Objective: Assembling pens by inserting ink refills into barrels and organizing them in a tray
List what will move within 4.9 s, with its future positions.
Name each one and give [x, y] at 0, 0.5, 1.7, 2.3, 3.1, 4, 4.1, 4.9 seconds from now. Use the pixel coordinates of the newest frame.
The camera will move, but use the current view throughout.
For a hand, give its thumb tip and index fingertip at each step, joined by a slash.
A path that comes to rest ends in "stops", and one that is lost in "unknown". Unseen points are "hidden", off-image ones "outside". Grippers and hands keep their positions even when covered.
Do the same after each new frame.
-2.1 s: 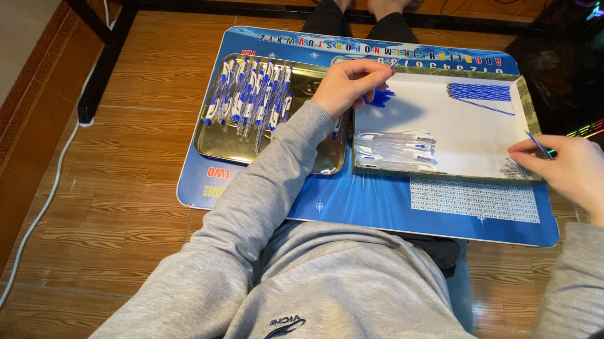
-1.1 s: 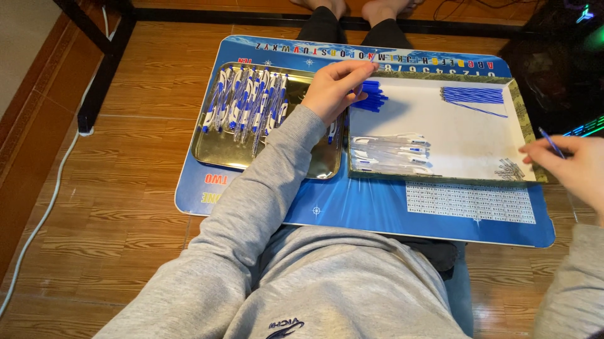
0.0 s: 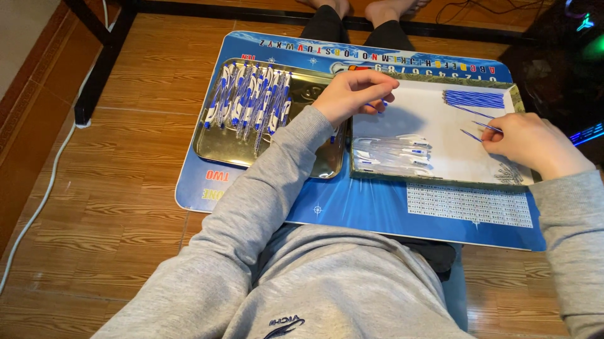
blue ink refill: [490, 127] [481, 117] [491, 115] [492, 112] [508, 108] [480, 102] [483, 102] [456, 105]
blue ink refill: [476, 137] [470, 124] [483, 117] [482, 113] [467, 113] [464, 115] [464, 115] [449, 112]
blue ink refill: [475, 112] [475, 112] [475, 112] [466, 112] [464, 110] [464, 111] [464, 111] [447, 109]
right hand: [486, 142]/[488, 147] [482, 129]/[482, 129] [498, 125]/[501, 127] [492, 124]/[496, 122] [499, 113]/[498, 115] [498, 120]/[504, 122] [502, 118]/[509, 113] [454, 113]/[453, 102]

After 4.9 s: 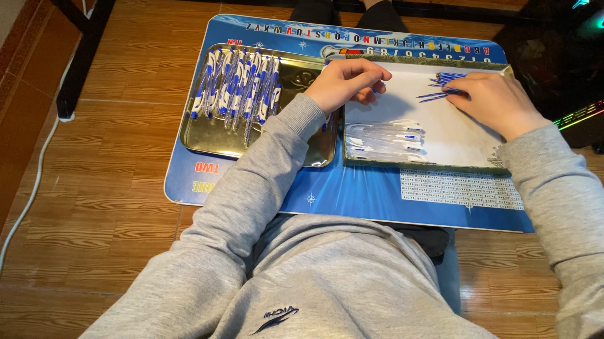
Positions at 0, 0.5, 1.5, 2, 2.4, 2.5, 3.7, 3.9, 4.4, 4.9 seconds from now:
blue ink refill: [451, 89] [460, 85] [453, 78] [434, 76] [437, 68] [428, 59] [406, 55] [402, 55] [395, 56] [386, 65]
blue ink refill: [444, 96] [458, 88] hidden hidden hidden hidden hidden hidden hidden hidden
blue ink refill: [442, 93] [456, 84] hidden hidden hidden hidden hidden hidden hidden hidden
clear pen with white clip: hidden hidden hidden hidden [300, 27] [328, 32] [359, 51] [351, 52] stops
left hand: [380, 72]/[388, 79] [381, 72]/[388, 78] [276, 83]/[272, 76] [282, 89]/[270, 64] [300, 52]/[296, 31] [332, 23]/[335, 16] [364, 40]/[364, 35] [363, 43]/[364, 26] [356, 31]/[362, 23] [355, 32]/[352, 24]
right hand: [449, 97]/[448, 85] [467, 89]/[471, 86] [445, 80]/[454, 97] [423, 80]/[426, 88] [420, 68]/[420, 82] [413, 56]/[405, 80] [392, 49]/[382, 50] [394, 51]/[382, 46] [389, 56]/[377, 45] [379, 64]/[368, 53]

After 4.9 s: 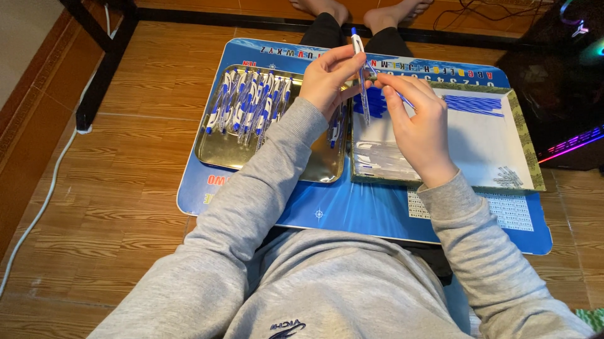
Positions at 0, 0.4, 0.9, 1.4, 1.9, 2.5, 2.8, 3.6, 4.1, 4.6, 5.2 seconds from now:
blue ink refill: [394, 89] [387, 81] [408, 69] [411, 71] [449, 52] [436, 50] [457, 37] [428, 52] [385, 62] [385, 75] [382, 63]
clear pen with white clip: [362, 75] [358, 72] [361, 67] [363, 71] [367, 71] [374, 85] [376, 86] [354, 69] [352, 70] [354, 71] [350, 74]
blue pen plunger: hidden hidden hidden hidden hidden [405, 71] [416, 64] [408, 87] [370, 76] [370, 87] hidden
left hand: [364, 58]/[361, 51] [361, 56]/[355, 49] [370, 59]/[373, 52] [373, 63]/[376, 68] [383, 77]/[371, 77] [389, 87]/[377, 89] [389, 82]/[385, 94] [353, 50]/[372, 61] [353, 49]/[372, 59] [355, 51]/[373, 62] [353, 52]/[368, 59]
right hand: [387, 88]/[377, 77] [385, 83]/[373, 76] [400, 63]/[384, 60] [395, 68]/[383, 62] [445, 46]/[424, 58] [411, 60]/[410, 70] [432, 47]/[428, 63] [406, 71]/[410, 72] [380, 78]/[379, 79] [381, 88]/[380, 87] [374, 69]/[372, 87]

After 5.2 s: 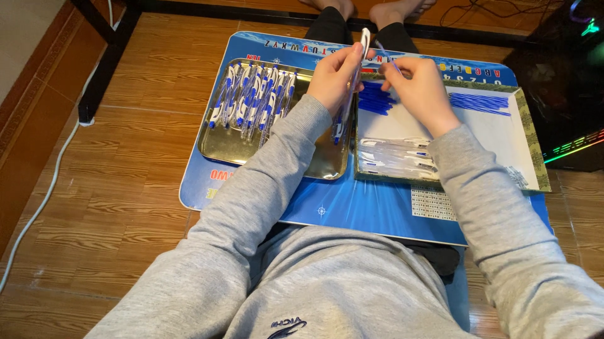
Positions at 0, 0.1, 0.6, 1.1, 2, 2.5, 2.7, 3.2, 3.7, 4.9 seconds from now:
blue ink refill: [390, 58] [390, 51] [448, 35] [542, 29] [421, 138] [391, 154] [391, 154] [393, 152] [441, 41] [517, 163]
clear pen with white clip: [357, 70] [362, 69] [420, 43] [499, 33] [411, 146] [393, 164] [392, 165] [391, 164] [395, 166] hidden
blue ink refill: hidden hidden hidden [393, 58] [386, 46] [387, 47] [387, 48] [388, 48] [397, 68] [395, 65]
small metal spring: hidden hidden hidden [410, 46] [399, 32] [401, 33] [401, 34] [402, 34] [410, 59] [502, 178]
left hand: [360, 46]/[376, 54] [360, 46]/[370, 51] [383, 71]/[381, 66] [378, 71]/[383, 72] [373, 63]/[377, 65] [374, 64]/[378, 65] [374, 63]/[378, 65] [374, 64]/[379, 66] [388, 78]/[390, 80] [384, 77]/[386, 80]
right hand: [382, 65]/[379, 83] [382, 60]/[371, 76] [418, 46]/[414, 42] [526, 9]/[519, 26] [419, 156]/[421, 153] [394, 173]/[400, 177] [396, 173]/[402, 177] [394, 163]/[395, 169] [420, 51]/[409, 48] [504, 173]/[514, 182]

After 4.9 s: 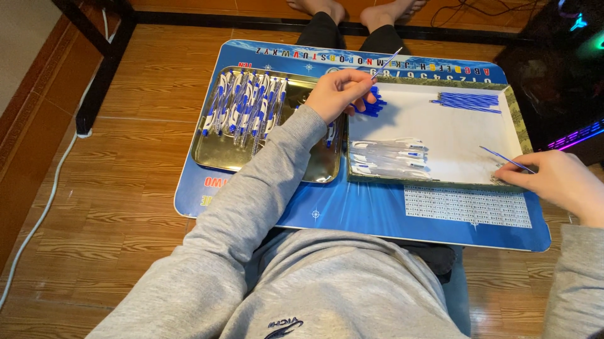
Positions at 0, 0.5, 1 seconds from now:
blue ink refill: [509, 160] [436, 75] [429, 82]
blue ink refill: [382, 68] [373, 74] [397, 88]
right hand: [496, 170]/[507, 179] [415, 85]/[407, 82] [417, 95]/[423, 95]

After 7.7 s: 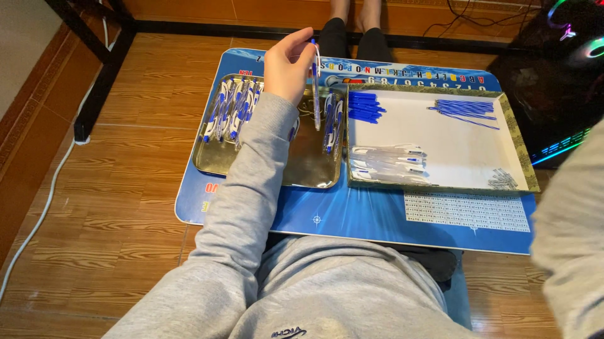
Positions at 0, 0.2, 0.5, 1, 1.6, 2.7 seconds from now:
blue ink refill: hidden [503, 35] [402, 88] [396, 95] [411, 91] [446, 88]
clear pen with white clip: [315, 85] [342, 90] [364, 91] [363, 88] [378, 96] [375, 104]
left hand: [313, 46]/[314, 31] [335, 62]/[325, 42] [354, 69]/[351, 54] [354, 70]/[353, 56] [383, 91]/[382, 83] [392, 106]/[378, 100]

